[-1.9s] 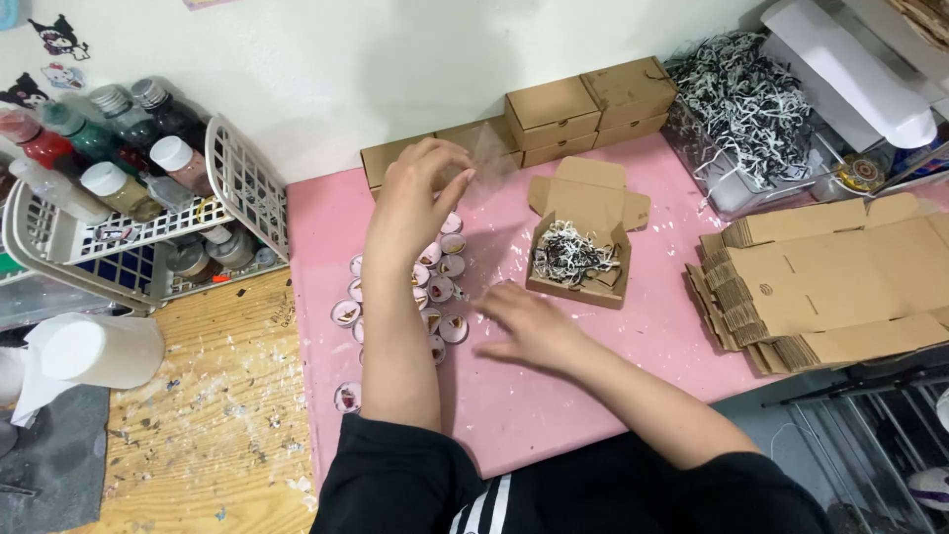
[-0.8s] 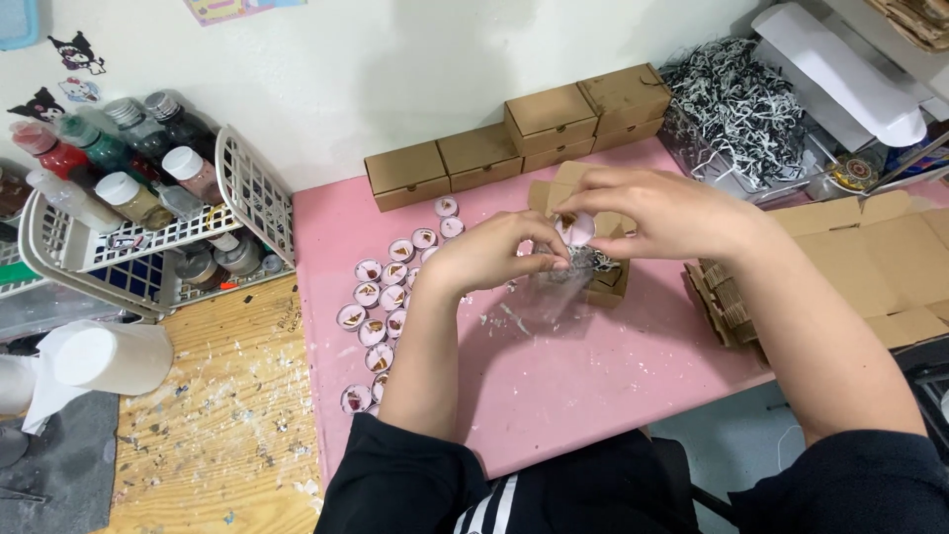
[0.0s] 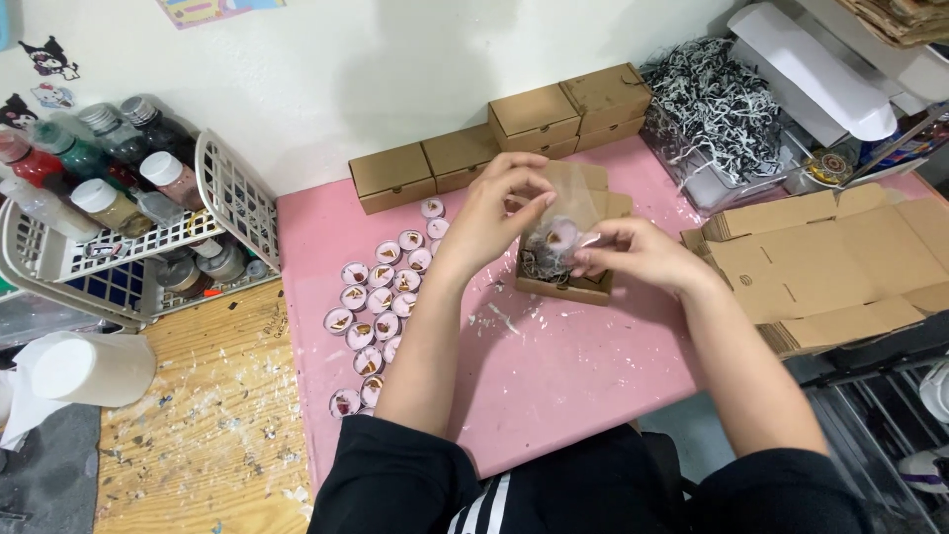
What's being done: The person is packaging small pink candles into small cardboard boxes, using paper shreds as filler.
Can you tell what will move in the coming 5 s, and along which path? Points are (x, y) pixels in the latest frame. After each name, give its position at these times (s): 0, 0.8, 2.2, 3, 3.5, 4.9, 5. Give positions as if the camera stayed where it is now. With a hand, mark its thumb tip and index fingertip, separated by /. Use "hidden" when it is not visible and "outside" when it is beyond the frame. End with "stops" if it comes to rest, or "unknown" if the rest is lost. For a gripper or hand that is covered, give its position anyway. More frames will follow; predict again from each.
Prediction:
clear plastic bag: (560, 220) (568, 229) (568, 267) (574, 274) (567, 258) hidden hidden
small pink candle: (559, 237) (576, 235) (570, 270) (581, 270) (573, 257) hidden hidden
left hand: (551, 198)/(547, 195) (525, 208)/(529, 209) (563, 306)/(528, 231) (573, 301)/(515, 219) (567, 291)/(522, 217) (538, 252)/(525, 232) (536, 251)/(523, 234)
right hand: (585, 257)/(574, 254) (612, 236)/(626, 213) (611, 244)/(607, 240) (617, 244)/(616, 219) (581, 274)/(631, 212) (593, 258)/(579, 236) (591, 267)/(580, 233)

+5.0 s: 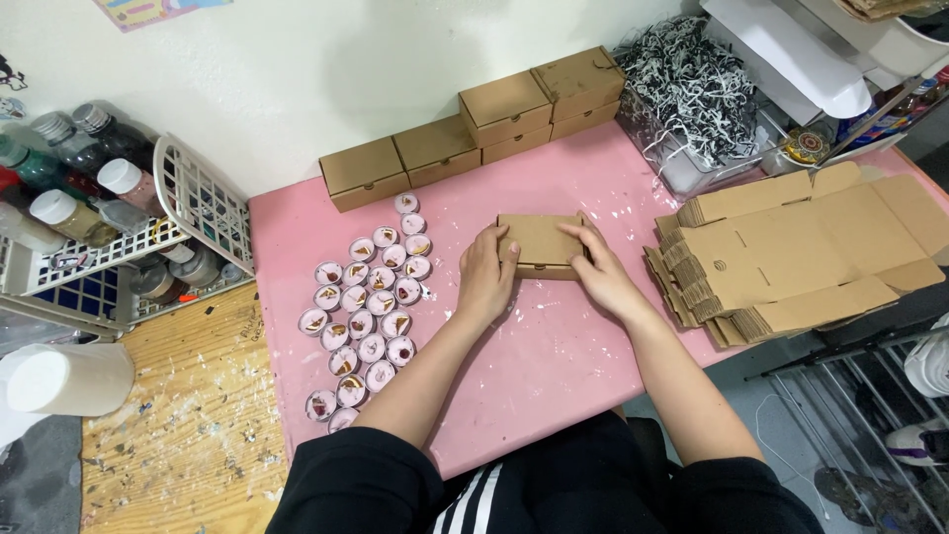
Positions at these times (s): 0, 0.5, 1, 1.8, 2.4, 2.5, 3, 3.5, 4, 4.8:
small cardboard box: (540, 245) (539, 231) (546, 228) (418, 139) (431, 122) stops
small cardboard box: (808, 246) (808, 246) (808, 246) (808, 246) (808, 246) (808, 246) (808, 246) (838, 235) (840, 236) (576, 217)
left hand: (515, 245)/(502, 227) (509, 241)/(485, 212) (531, 246)/(492, 201) (420, 171)/(367, 121) (427, 157)/(385, 122) (432, 143)/(370, 103) (636, 246)/(637, 223) (676, 272)/(684, 225) (681, 280)/(690, 234) (533, 238)/(511, 167)
right hand: (572, 258)/(560, 224) (576, 241)/(616, 194) (589, 231)/(591, 214) (487, 176)/(475, 123) (498, 168)/(493, 104) (511, 172)/(515, 111) (679, 243)/(699, 231) (688, 240)/(692, 234) (711, 236)/(710, 231) (584, 293)/(575, 275)

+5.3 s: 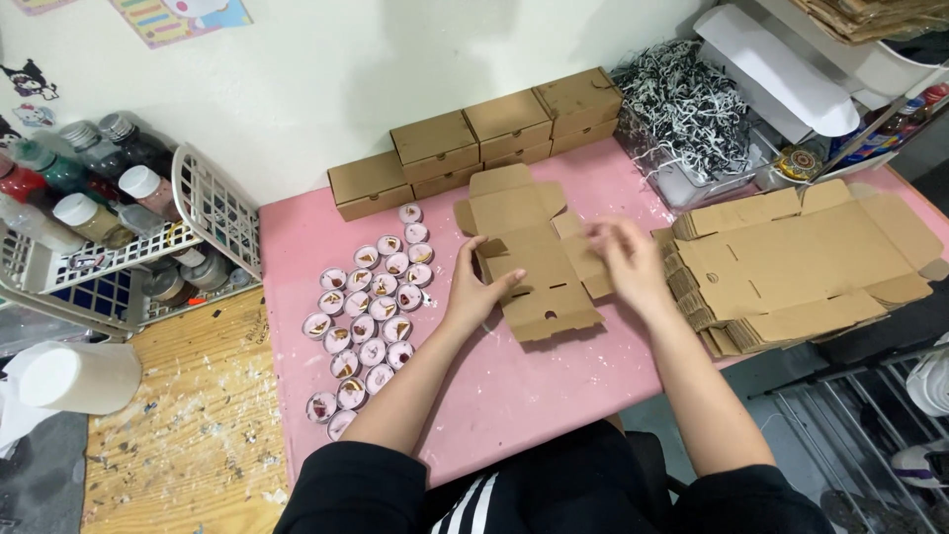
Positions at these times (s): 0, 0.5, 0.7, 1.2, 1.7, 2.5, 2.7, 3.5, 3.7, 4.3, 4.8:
small cardboard box: (529, 255) (529, 263) (532, 270) (534, 251) (535, 251) (548, 255) (545, 257) (532, 230) (533, 235) (552, 252) (548, 253)
left hand: (523, 278)/(486, 237) (502, 264)/(487, 240) (516, 276)/(493, 242) (526, 303)/(499, 236) (521, 279)/(500, 244) (515, 279)/(509, 255) (515, 274)/(511, 253) (486, 252)/(487, 235) (489, 255)/(486, 238) (512, 239)/(492, 213) (643, 176)/(637, 165)
right hand: (603, 240)/(586, 229) (589, 292)/(577, 226) (568, 301)/(569, 230) (576, 284)/(577, 235) (574, 261)/(575, 224) (554, 271)/(551, 267) (553, 274)/(551, 264) (582, 248)/(577, 237) (578, 254)/(577, 247) (609, 269)/(608, 238) (683, 160)/(684, 151)

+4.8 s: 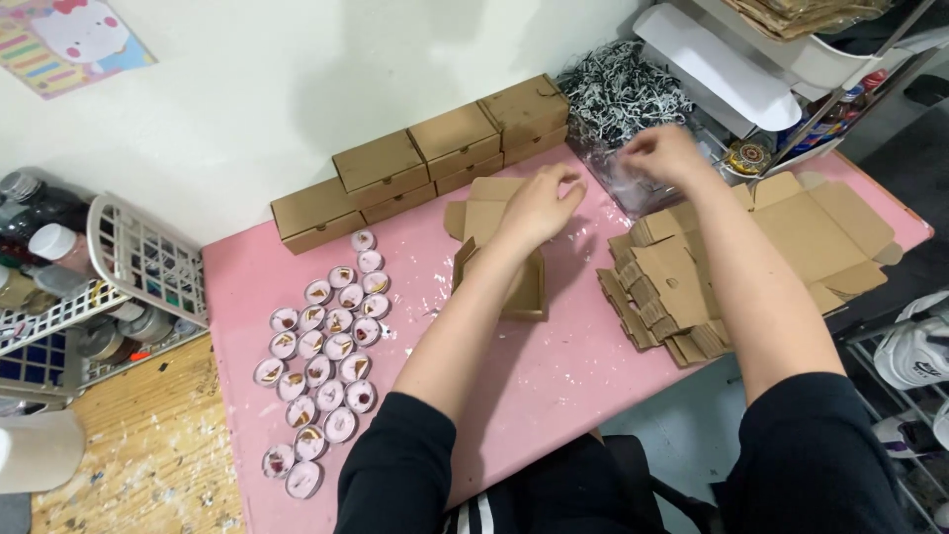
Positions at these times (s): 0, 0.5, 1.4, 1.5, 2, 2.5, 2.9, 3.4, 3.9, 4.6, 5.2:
bunch of black and white paper shreds: hidden hidden (655, 115) (652, 110) (613, 108) (511, 134) (510, 228) (484, 285) (504, 286) stops
clear plastic bag: (629, 178) (651, 156) hidden hidden hidden hidden hidden hidden hidden hidden hidden
left hand: (581, 186)/(575, 174) (640, 175)/(627, 123) (636, 172)/(628, 139) (632, 158)/(614, 111) (599, 120)/(604, 112) (507, 151)/(529, 147) (494, 242)/(501, 200) (465, 271)/(479, 241) (479, 282)/(478, 277) (470, 292)/(480, 276) (480, 298)/(486, 294)
right hand: (624, 163)/(624, 153) (666, 124)/(667, 115) (687, 89)/(685, 80) (689, 78)/(691, 68) (637, 159)/(636, 95) (670, 152)/(666, 130) (514, 273)/(502, 205) (497, 296)/(487, 259) (533, 273)/(528, 265) (532, 296)/(533, 279) (531, 306)/(528, 296)

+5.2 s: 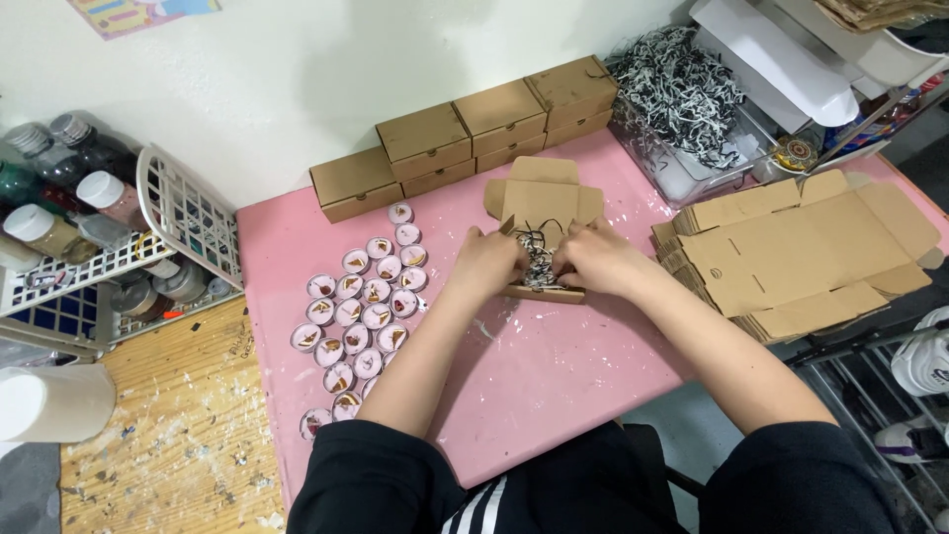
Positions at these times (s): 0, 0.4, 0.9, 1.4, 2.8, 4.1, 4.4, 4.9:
bunch of black and white paper shreds: (538, 264) (539, 258) (541, 271) (549, 271) (514, 278) stops
clear plastic bag: hidden hidden (668, 167) (681, 158) (480, 271) (482, 282) (486, 309) (488, 298)
left hand: (514, 270)/(520, 267) (489, 238)/(494, 217) (509, 253)/(531, 242) (534, 269)/(536, 253) (476, 245)/(472, 249) (479, 275)/(477, 271) (490, 287)/(491, 263) (481, 291)/(478, 271)
right hand: (566, 281)/(564, 270) (618, 195)/(614, 186) (681, 159)/(694, 155) (693, 156)/(697, 151) (512, 244)/(515, 190) (512, 277)/(515, 261) (506, 289)/(503, 273) (499, 296)/(495, 280)

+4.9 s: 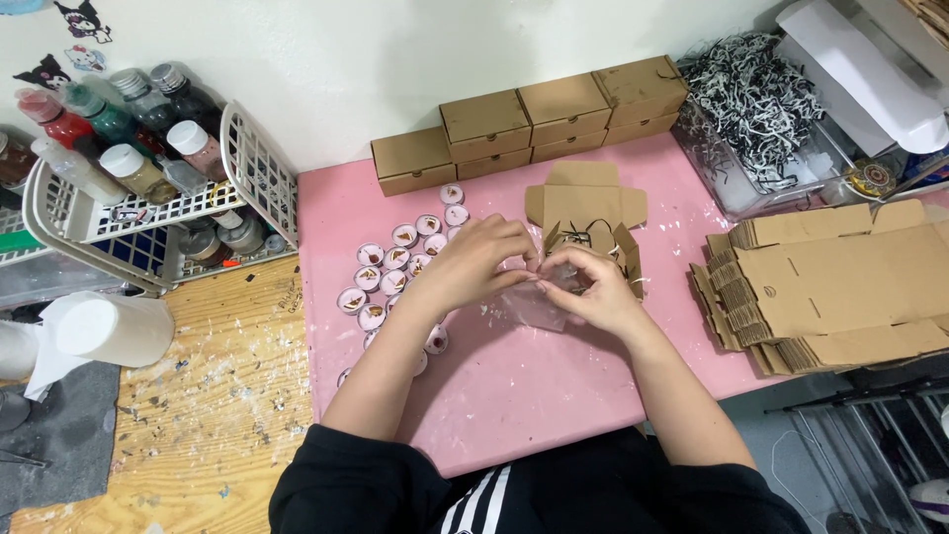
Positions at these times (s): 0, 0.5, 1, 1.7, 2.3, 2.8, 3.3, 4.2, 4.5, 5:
small cardboard box: (587, 240) (587, 240) (587, 240) (587, 240) (587, 240) (587, 240) (587, 240) (587, 240) (587, 257) (602, 259)
clear plastic bag: (534, 291) (513, 262) (472, 220) (482, 234) (512, 305) (524, 287) (552, 257) (572, 265) (576, 272) (585, 276)
small pink candle: hidden hidden hidden (487, 287) (524, 252) (526, 268) (551, 252) (569, 269) (567, 272) (576, 275)
left hand: (529, 282)/(529, 262) (486, 236)/(480, 232) (457, 208)/(452, 203) (473, 231)/(467, 221) (509, 284)/(510, 274) (524, 256)/(523, 249) (528, 231)/(519, 215) (538, 260)/(536, 250) (540, 270)/(530, 224) (585, 310)/(544, 235)
right hand: (544, 290)/(542, 273) (539, 296)/(536, 301) (507, 309)/(496, 292) (492, 316)/(485, 274) (544, 265)/(510, 235) (555, 266)/(525, 228) (584, 265)/(570, 242) (608, 260)/(611, 246) (604, 262)/(617, 235) (622, 254)/(620, 253)

